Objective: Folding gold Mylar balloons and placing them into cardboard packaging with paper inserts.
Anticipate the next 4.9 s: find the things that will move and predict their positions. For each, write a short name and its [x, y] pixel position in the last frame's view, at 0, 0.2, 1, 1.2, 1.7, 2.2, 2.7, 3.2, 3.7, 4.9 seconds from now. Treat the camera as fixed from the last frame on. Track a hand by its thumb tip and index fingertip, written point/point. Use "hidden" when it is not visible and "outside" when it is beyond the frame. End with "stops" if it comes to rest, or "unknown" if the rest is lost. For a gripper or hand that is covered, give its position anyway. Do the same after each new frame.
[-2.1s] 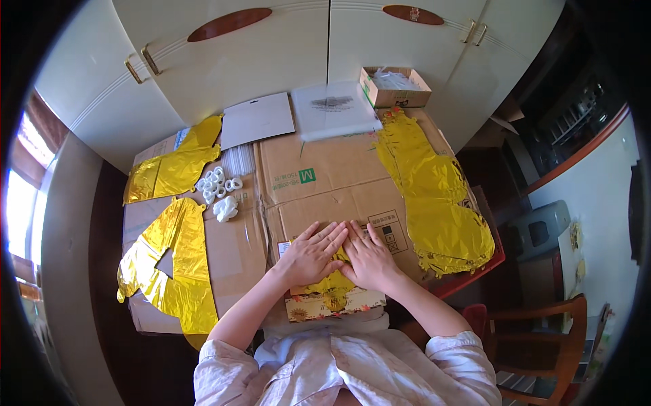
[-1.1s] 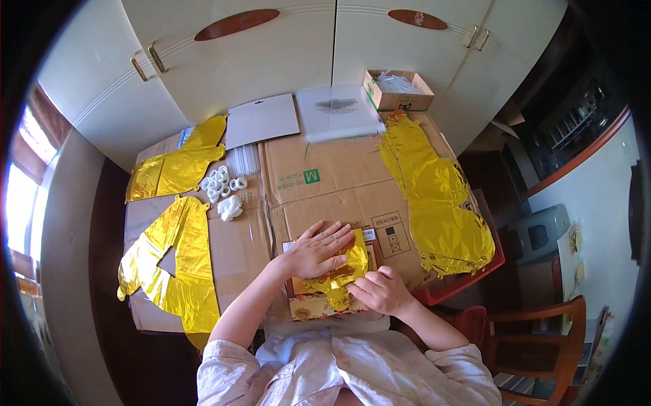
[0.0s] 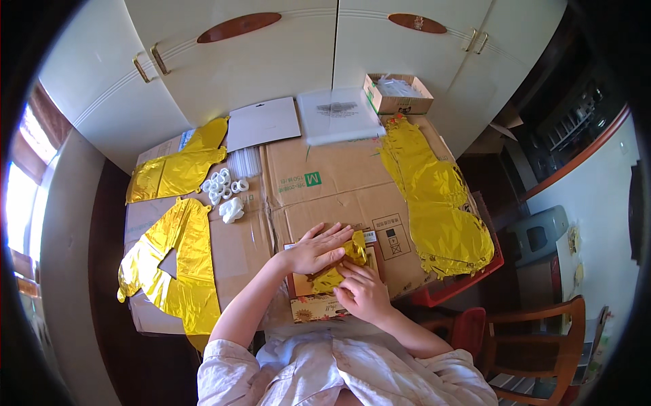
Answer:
right hand: [335, 291]/[338, 279] [339, 298]/[336, 280] [340, 273]/[346, 270] [340, 268]/[347, 262] [339, 283]/[345, 275] [338, 274]/[342, 270] [344, 282]/[339, 275] [337, 301]/[343, 291] [367, 266]/[363, 251] [351, 278]/[356, 233]

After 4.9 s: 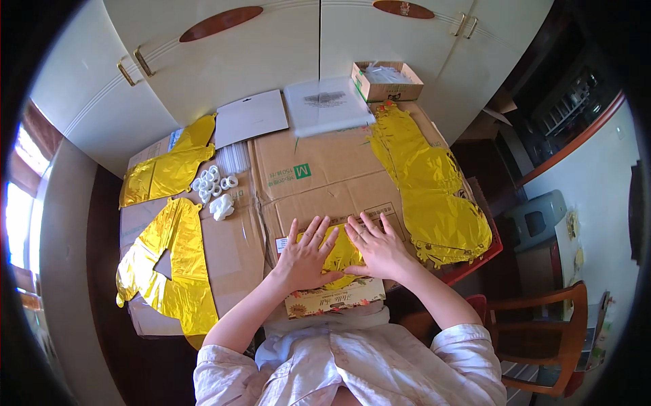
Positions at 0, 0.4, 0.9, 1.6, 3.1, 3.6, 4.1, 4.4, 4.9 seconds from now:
folded gold Mylar balloon: [336, 258] [334, 255] [324, 257] [334, 261] [332, 243] [332, 244] [332, 242] stops
FALL printed card insert with white back: [332, 293] [332, 293] [332, 293] [326, 291] [326, 274] [326, 274] [324, 274] [331, 267] [439, 246]
left hand: [343, 274]/[333, 226] [339, 279]/[323, 225] [308, 264]/[295, 225] [340, 255]/[353, 228] [337, 252]/[349, 230] [337, 251]/[341, 218] [335, 250]/[347, 218] [334, 244]/[343, 212] [335, 247]/[344, 214]

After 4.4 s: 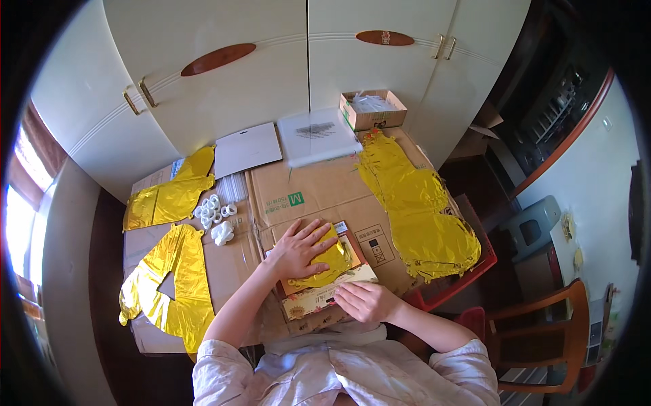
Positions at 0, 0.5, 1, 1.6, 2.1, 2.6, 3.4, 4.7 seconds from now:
folded gold Mylar balloon: [323, 260] [322, 261] [319, 262] [315, 265] [309, 259] [310, 260] [315, 266] [316, 266]
FALL printed card insert with white back: [325, 286] [425, 260] [402, 234] stops
left hand: [327, 266]/[334, 236] [329, 269]/[336, 237] [328, 268]/[337, 239] [320, 259]/[328, 231] [284, 248]/[280, 231] [293, 269]/[303, 251] [311, 299]/[309, 264] [297, 268]/[301, 261]
right hand: [347, 305]/[339, 295] [455, 275]/[455, 273] [426, 264]/[421, 259] [332, 269]/[333, 248] [333, 266]/[334, 246] [329, 269]/[318, 255] [336, 294]/[328, 272] [342, 286]/[339, 284]

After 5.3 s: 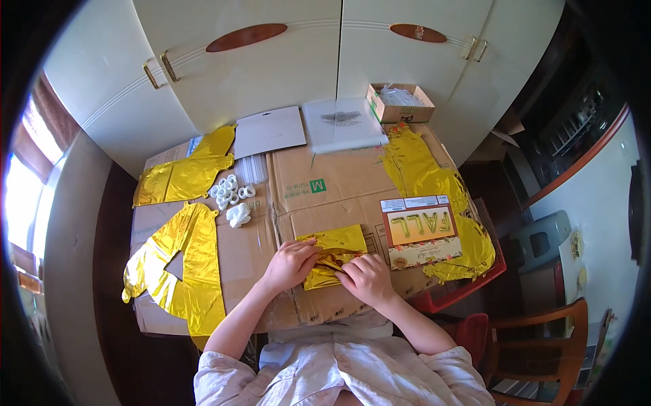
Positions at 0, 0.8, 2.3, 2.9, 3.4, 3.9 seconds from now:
left hand: [313, 256]/[318, 249] [315, 261]/[320, 248] [324, 294]/[330, 262] [326, 297]/[330, 261] [328, 283]/[313, 248] [352, 280]/[327, 238]
right hand: [341, 273]/[347, 269] [339, 276]/[332, 263] [365, 288]/[363, 275] [341, 267]/[339, 243] [341, 268]/[337, 242] [342, 269]/[343, 240]

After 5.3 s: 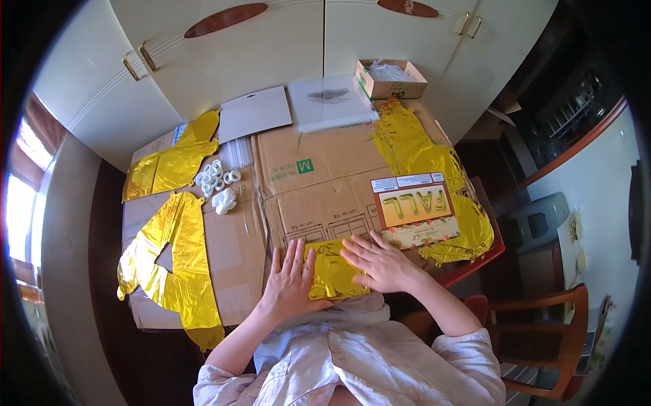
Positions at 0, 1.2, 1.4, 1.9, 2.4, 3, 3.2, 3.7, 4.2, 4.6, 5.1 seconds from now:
folded gold Mylar balloon: [334, 269] [320, 248] [305, 239] [277, 229] [319, 244] [332, 261] [334, 264] [322, 252] [291, 253] [271, 257] [263, 247]
FALL printed card insert with white back: [415, 209] [415, 209] [412, 217] [395, 211] [327, 248] [335, 261] [337, 264] [327, 248] [296, 249] [273, 251] [262, 242]
clear plastic bag with warning text: hidden hidden hidden hidden hidden hidden hidden hidden [332, 99] [325, 102] [348, 173]
left hand: [329, 303]/[309, 250] [295, 255]/[302, 241] [279, 248]/[288, 235] [250, 249]/[261, 233] [297, 255]/[308, 244] [289, 263]/[289, 246] [303, 269]/[309, 258] [301, 269]/[302, 256] [277, 273]/[276, 262] [259, 277]/[258, 267] [262, 269]/[257, 261]
right hand: [356, 282]/[344, 250] [369, 254]/[375, 221] [381, 284]/[390, 231] [423, 242]/[419, 227] [361, 238]/[358, 228] [363, 243]/[358, 231] [359, 238]/[358, 221] [351, 243]/[346, 229] [342, 136]/[340, 120] [333, 145]/[330, 138] [332, 209]/[334, 198]

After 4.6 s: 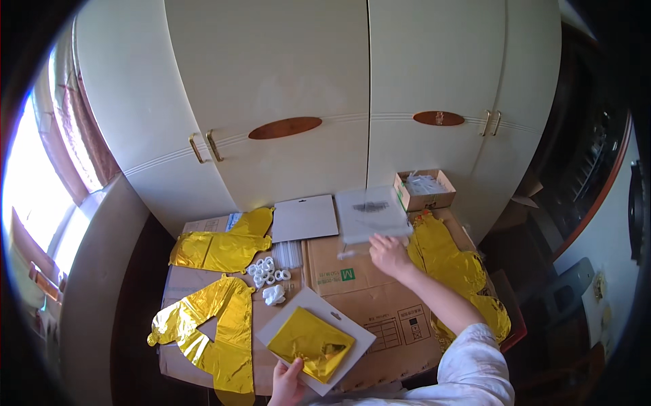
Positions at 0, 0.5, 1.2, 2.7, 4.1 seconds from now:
folded gold Mylar balloon: [311, 344] [306, 336] [340, 344] [325, 333] [346, 342]
FALL printed card insert with white back: [315, 340] [308, 332] [340, 341] [330, 331] [348, 338]
clear plastic bag with warning text: [371, 215] [387, 281] [373, 288] [352, 307] [350, 334]
left hand: [299, 359]/[298, 351] [302, 353]/[299, 346] [334, 360]/[332, 352] [326, 351]/[323, 342] [340, 369]/[343, 368]
right hand: [376, 254]/[374, 247] [370, 310]/[373, 300] [360, 306]/[361, 305] [335, 329]/[337, 329] [341, 366]/[337, 359]

